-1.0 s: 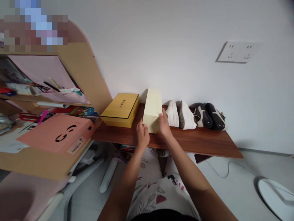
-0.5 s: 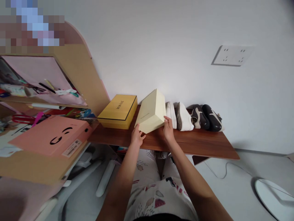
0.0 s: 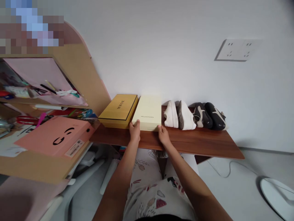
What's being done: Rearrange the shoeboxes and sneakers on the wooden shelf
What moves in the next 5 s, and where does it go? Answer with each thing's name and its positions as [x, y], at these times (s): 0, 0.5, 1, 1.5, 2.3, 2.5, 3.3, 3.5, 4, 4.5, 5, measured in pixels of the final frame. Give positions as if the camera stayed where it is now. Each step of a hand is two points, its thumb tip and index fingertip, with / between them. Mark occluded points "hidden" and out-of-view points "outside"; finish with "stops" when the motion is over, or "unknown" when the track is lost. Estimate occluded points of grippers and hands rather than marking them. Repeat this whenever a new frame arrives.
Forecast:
left hand: [138, 119]/[137, 120] [168, 131]/[165, 123] [177, 124]/[170, 120] [176, 127]/[177, 120] [173, 125]/[175, 119] [174, 125]/[175, 119] [207, 126]/[198, 118] [206, 126]/[200, 121] [204, 131]/[205, 124] [203, 128]/[205, 122] [202, 128]/[204, 121]
right hand: [158, 126]/[156, 125] [191, 125]/[195, 123] [187, 125]/[189, 124] [185, 128]/[186, 123] [182, 125]/[181, 120] [182, 124]/[182, 118] [218, 124]/[222, 123] [215, 124]/[218, 123] [212, 128]/[214, 122] [210, 128]/[211, 122] [210, 128]/[210, 122]

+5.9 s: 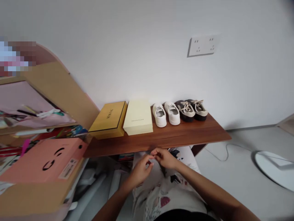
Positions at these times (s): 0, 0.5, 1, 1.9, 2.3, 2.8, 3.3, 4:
yellow shoebox: [109, 118] [109, 118] [96, 109] [110, 118] stops
left hand: [151, 162]/[154, 158] [103, 126]/[102, 130] [106, 124]/[99, 125] [105, 133]/[104, 134] [169, 122]/[168, 115] [157, 115]/[157, 114] [195, 115]/[193, 109] unknown
right hand: [154, 157]/[152, 154] [143, 124]/[145, 128] [135, 120]/[141, 118] [138, 138]/[136, 136] [174, 120]/[176, 114] [182, 119]/[181, 120] [197, 113]/[201, 109] [210, 111]/[209, 110]

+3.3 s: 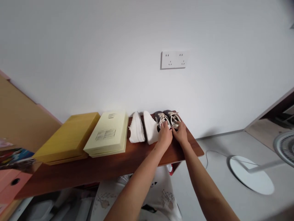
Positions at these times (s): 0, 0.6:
right hand: [173, 127]/[177, 123] [185, 124]/[185, 123]

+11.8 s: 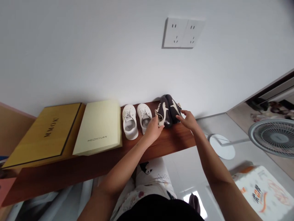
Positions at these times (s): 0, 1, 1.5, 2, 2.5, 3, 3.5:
yellow shoebox: [48, 134] [48, 134] [48, 134] [48, 134] [49, 135] [20, 144] [47, 137]
left hand: [162, 126]/[159, 116] [169, 123]/[169, 118] [166, 123]/[167, 120] [141, 156]/[143, 157] [29, 161]/[28, 164] [47, 165]/[35, 166] [69, 164]/[69, 164]
right hand: [176, 116]/[179, 113] [175, 124]/[176, 119] [173, 123]/[174, 119] [159, 152]/[157, 149] [105, 145]/[106, 144] [84, 163]/[80, 160] [96, 157]/[94, 157]

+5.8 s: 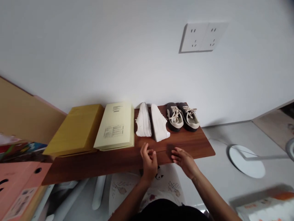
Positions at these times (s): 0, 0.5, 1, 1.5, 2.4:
left hand: [154, 152]/[149, 143] [184, 119]/[182, 119] [186, 131]/[175, 120] [157, 164]/[158, 163] [62, 165]/[69, 161]
right hand: [178, 149]/[176, 148] [195, 120]/[199, 120] [199, 120]/[202, 121] [195, 132]/[198, 131] [111, 186]/[110, 178]

